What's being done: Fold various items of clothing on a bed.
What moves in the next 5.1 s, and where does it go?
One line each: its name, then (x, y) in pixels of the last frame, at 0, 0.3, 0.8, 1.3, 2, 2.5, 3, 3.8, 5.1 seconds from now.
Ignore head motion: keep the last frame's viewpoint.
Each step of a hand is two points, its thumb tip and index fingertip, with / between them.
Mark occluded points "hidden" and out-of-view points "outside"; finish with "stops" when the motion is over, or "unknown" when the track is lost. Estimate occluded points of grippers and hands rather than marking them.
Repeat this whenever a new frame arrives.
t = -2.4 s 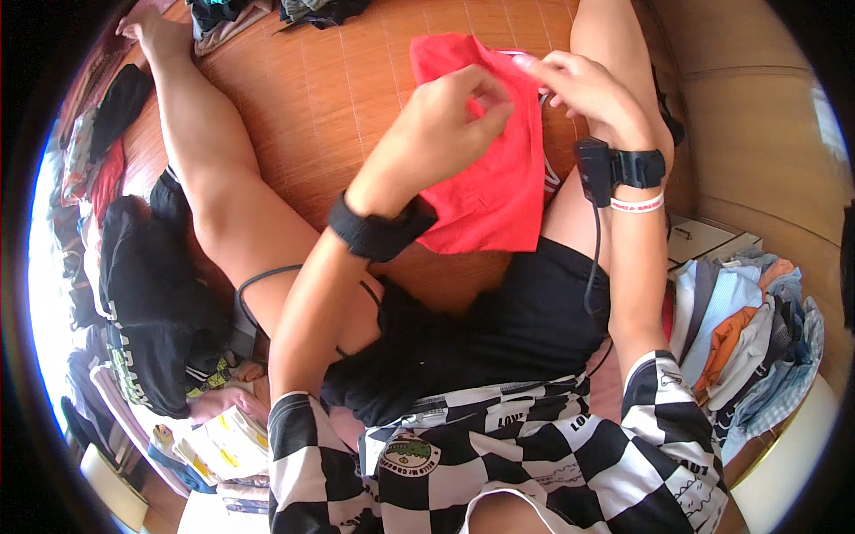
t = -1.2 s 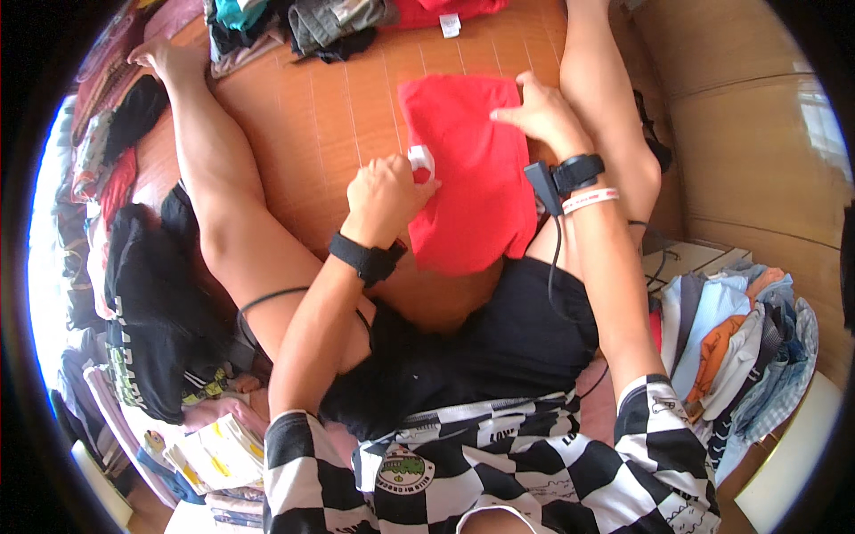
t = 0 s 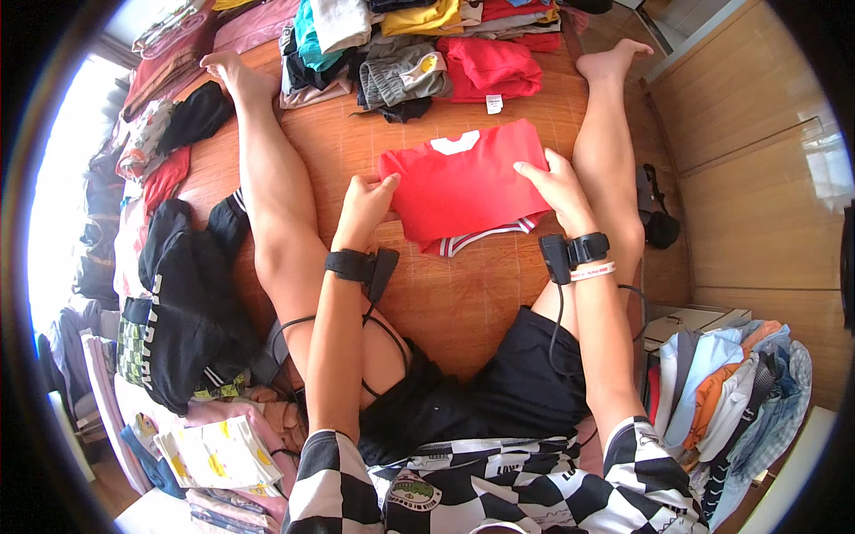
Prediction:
red top with white letters and striped trim: (464, 187) (432, 198) (441, 198) (457, 178) (477, 171) (495, 67) (499, 46) (493, 58) (493, 58)
left hand: (396, 176)/(386, 184) (384, 156)/(399, 181) (434, 180)/(435, 176) (408, 149)/(426, 145) (422, 163)/(435, 171) (448, 48)/(448, 67) (490, 78)/(474, 50) (160, 211)/(160, 204) (178, 202)/(168, 203)
right hand: (518, 163)/(517, 157) (469, 189)/(451, 191) (458, 189)/(470, 179) (497, 168)/(499, 154) (522, 149)/(521, 131) (530, 51)/(537, 47) (494, 74)/(495, 51) (599, 120)/(618, 122) (612, 122)/(636, 125)

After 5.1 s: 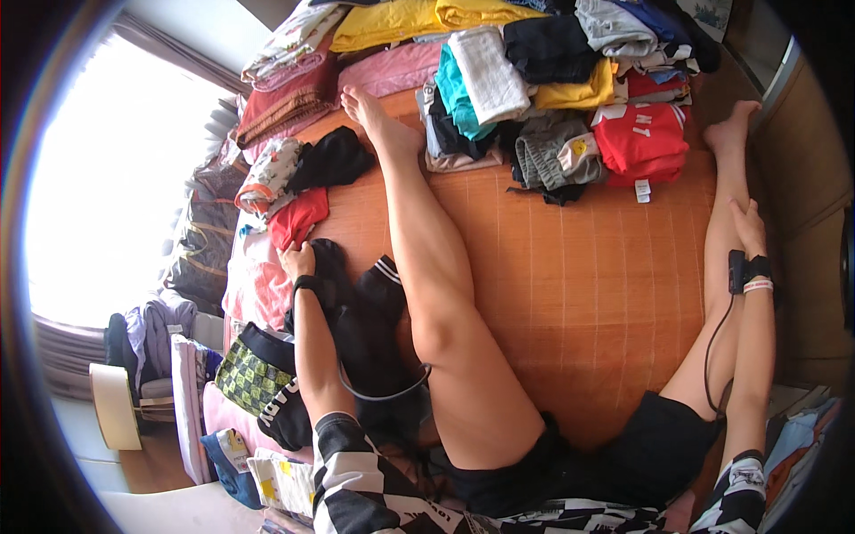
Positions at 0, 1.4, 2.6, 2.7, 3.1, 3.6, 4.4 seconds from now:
red sweatshirt with white chest band: (298, 218) (665, 353) (631, 316) (631, 312) (651, 304) (635, 304) (723, 428)
left hand: (305, 241)/(293, 240) (552, 215)/(578, 207) (529, 257)/(572, 238) (501, 250)/(557, 226) (562, 249)/(553, 229) (564, 257)/(558, 243) (355, 361)/(351, 324)
right hand: (733, 198)/(752, 197) (725, 194)/(745, 197) (676, 249)/(644, 237) (655, 271)/(632, 250) (710, 220)/(686, 198) (686, 233)/(662, 216) unknown

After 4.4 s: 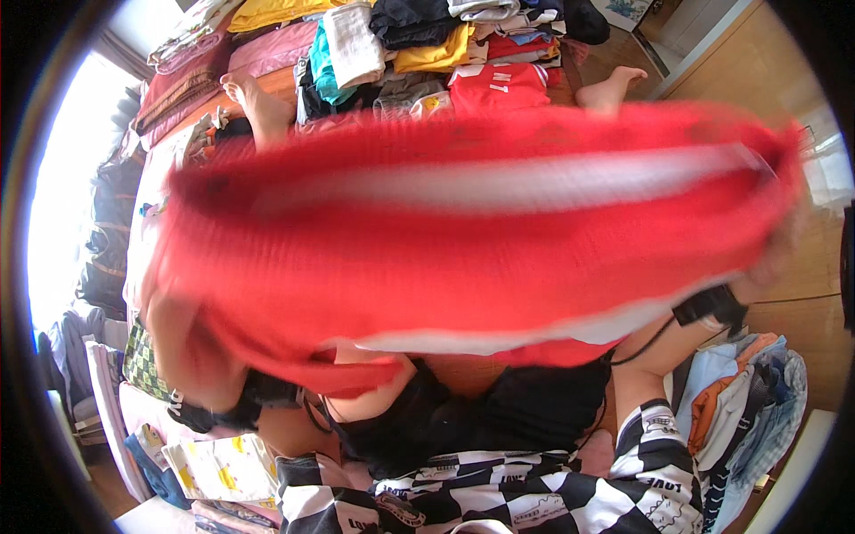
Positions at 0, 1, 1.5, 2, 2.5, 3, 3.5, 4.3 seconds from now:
red sweatshirt with white chest band: (468, 240) (461, 236) (455, 242) (459, 243) (458, 244) (467, 257) (481, 262) (466, 259)
left hand: (201, 272)/(201, 243) (462, 253)/(442, 186) (489, 245)/(491, 202) (494, 254)/(491, 204) (493, 251)/(490, 202) (505, 255)/(500, 207) (458, 173)/(496, 179) (363, 195)/(347, 190)
right hand: (778, 158)/(712, 104) (567, 213)/(571, 195) (580, 168)/(577, 170) (535, 207)/(545, 217) (567, 175)/(560, 179) (614, 152)/(588, 140) (558, 164)/(512, 171) (515, 204)/(513, 200)

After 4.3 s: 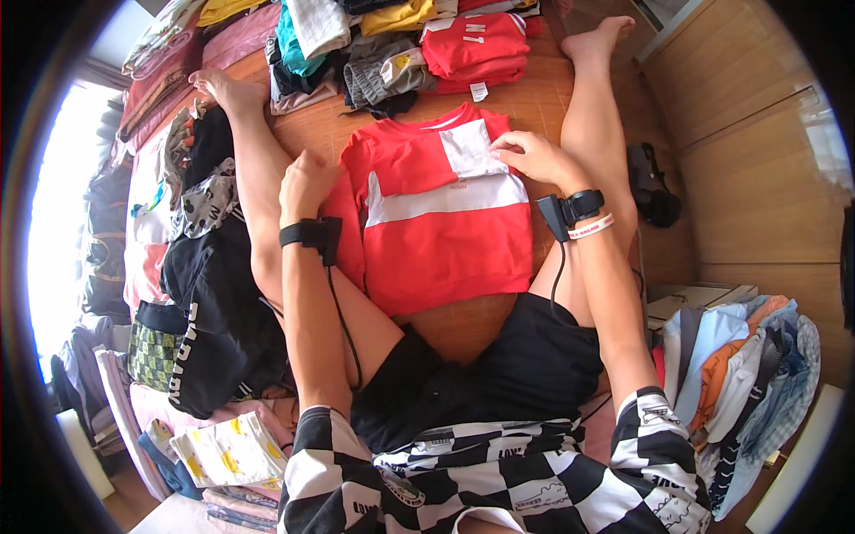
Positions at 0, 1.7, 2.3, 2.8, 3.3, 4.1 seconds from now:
red sweatshirt with white chest band: (441, 214) (445, 212) (443, 210) (442, 208) (450, 163) (444, 157)
left hand: (337, 163)/(321, 160) (401, 169)/(397, 155) (370, 164)/(356, 161) (374, 245)/(360, 239) (338, 153)/(348, 131) (381, 151)/(368, 145)
right hand: (495, 154)/(493, 151) (493, 143)/(498, 131) (498, 154)/(502, 151) (514, 233)/(533, 227) (527, 129)/(512, 125) (519, 131)/(516, 126)

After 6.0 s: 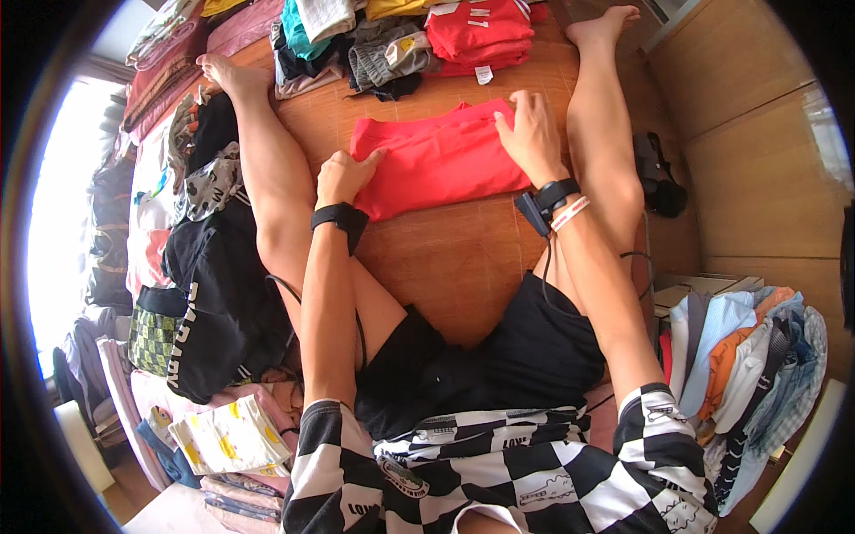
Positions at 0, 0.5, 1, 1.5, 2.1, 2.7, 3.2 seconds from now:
red sweatshirt with white chest band: (441, 160) (433, 152) (424, 148) (445, 144) (453, 152) (454, 128) (379, 37)
left hand: (382, 149)/(347, 166) (378, 129)/(379, 138) (368, 107)/(380, 114) (457, 141)/(446, 140) (433, 147)/(423, 150) (414, 127)/(419, 121) (371, 114)/(379, 116)
right hand: (497, 113)/(513, 102) (433, 155)/(439, 111) (470, 134)/(489, 119) (478, 101)/(468, 117) (459, 138)/(460, 140) (469, 130)/(464, 126) (403, 40)/(385, 20)

